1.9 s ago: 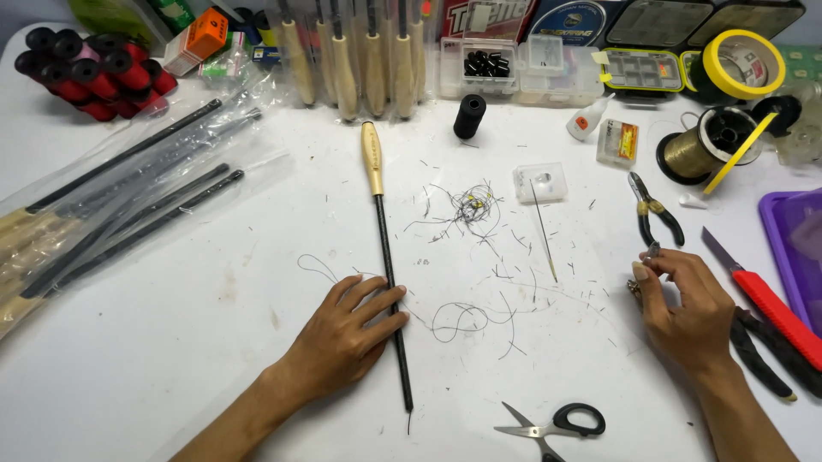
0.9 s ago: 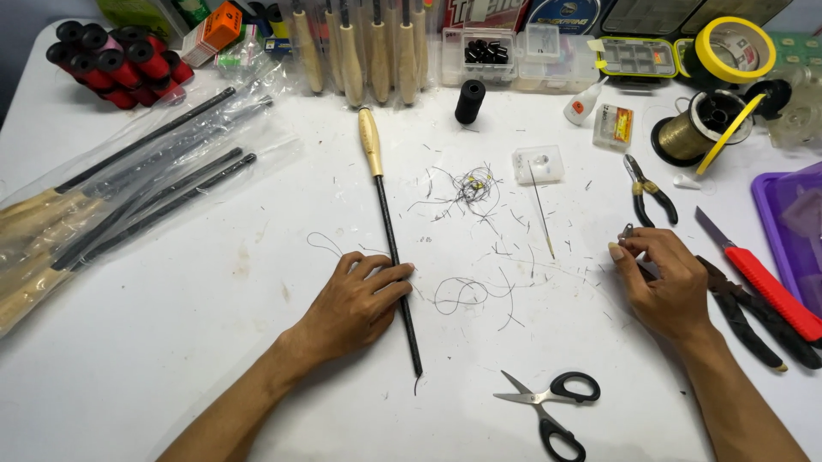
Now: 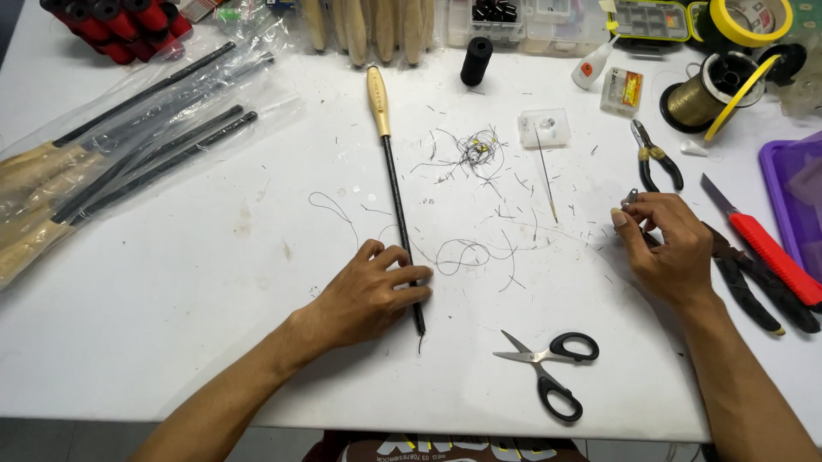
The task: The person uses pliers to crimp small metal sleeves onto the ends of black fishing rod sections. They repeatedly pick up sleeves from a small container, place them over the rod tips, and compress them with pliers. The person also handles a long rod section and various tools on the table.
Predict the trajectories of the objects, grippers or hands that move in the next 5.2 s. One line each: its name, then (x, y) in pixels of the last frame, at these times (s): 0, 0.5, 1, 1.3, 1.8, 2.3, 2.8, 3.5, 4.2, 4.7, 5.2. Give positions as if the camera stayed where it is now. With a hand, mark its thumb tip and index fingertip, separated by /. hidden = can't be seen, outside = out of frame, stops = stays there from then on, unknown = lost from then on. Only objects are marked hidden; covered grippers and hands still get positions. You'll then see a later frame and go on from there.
black fishing rod with wooden handle: (398, 200) (396, 201) (400, 202) (396, 202) (393, 201) (389, 199) (390, 199) (403, 184) (416, 181) (410, 176) (408, 172)
silver nail clipper: (635, 205) (634, 206) (636, 210) (633, 210) hidden hidden hidden (573, 254) (586, 247) stops
left hand: (407, 290)/(421, 294) (411, 295)/(415, 309) (420, 295)/(430, 302) (426, 302)/(438, 296) (428, 315)/(440, 299) (423, 315)/(438, 299) (421, 310)/(435, 294) (445, 287)/(456, 281) (463, 275)/(469, 263) (458, 265)/(463, 257) (460, 259)/(462, 247)
right hand: (619, 212)/(626, 214) (621, 212)/(628, 213) (625, 212)/(634, 215) (625, 211)/(634, 218) (508, 231)/(521, 236) (456, 213)/(472, 216) (480, 195)/(496, 202) (563, 262)/(578, 269) (576, 252)/(593, 266) stops

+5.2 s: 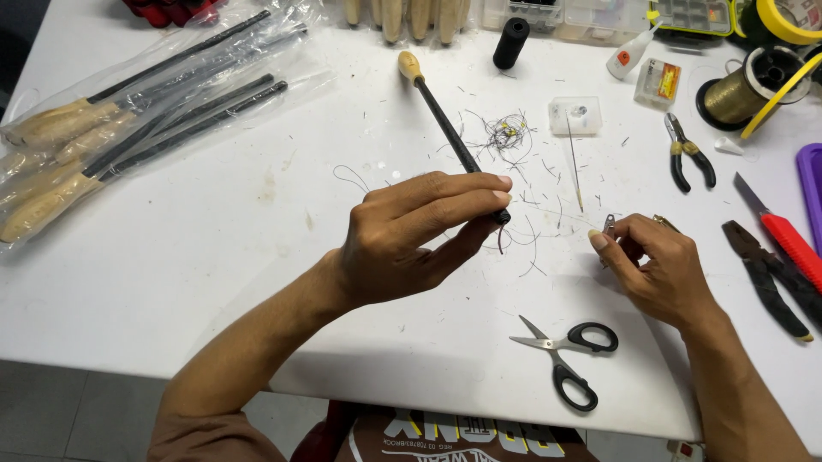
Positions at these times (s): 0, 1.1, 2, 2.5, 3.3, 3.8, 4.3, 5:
black fishing rod with wooden handle: (448, 128) (450, 129) (453, 128) (455, 126) (491, 71) (418, 143) (352, 209) (377, 341)
silver nail clipper: (608, 234) (610, 233) (609, 234) (609, 233) (612, 232) (613, 230) (601, 236) (522, 188)
left hand: (497, 216)/(503, 200) (497, 210)/(504, 199) (500, 203)/(506, 192) (500, 196)/(507, 184) (507, 75)/(508, 56) unknown
right hand: (596, 239)/(611, 253) (598, 238)/(615, 252) (596, 239)/(612, 251) (597, 239)/(613, 251) (601, 238)/(616, 251) (602, 236)/(618, 250) (590, 241)/(604, 254) (521, 200)/(531, 160)

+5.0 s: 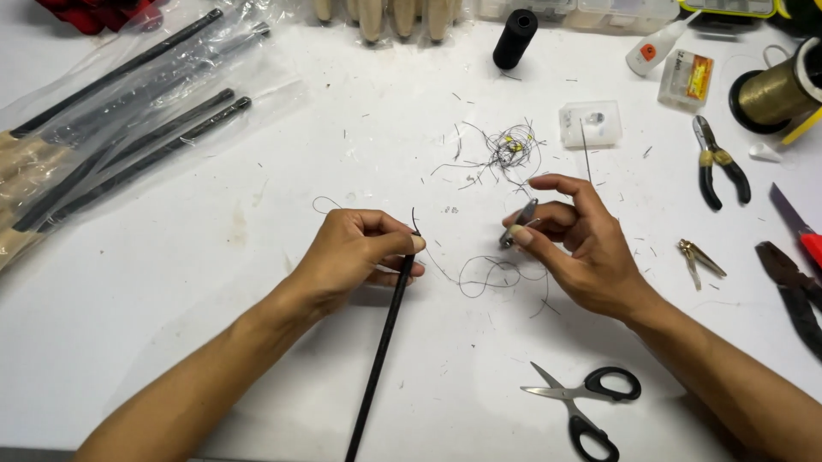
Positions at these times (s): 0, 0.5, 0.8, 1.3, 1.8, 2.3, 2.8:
black fishing rod with wooden handle: (363, 411) (367, 366) (367, 363) (368, 366) stops
silver nail clipper: (520, 222) (472, 188) (471, 190) (472, 196) stops
left hand: (418, 248)/(421, 243) (412, 229)/(418, 229) (415, 229)/(420, 231) stops
right hand: (519, 236)/(530, 189) (472, 206)/(480, 180) (473, 206)/(481, 180) (473, 214)/(481, 188) stops

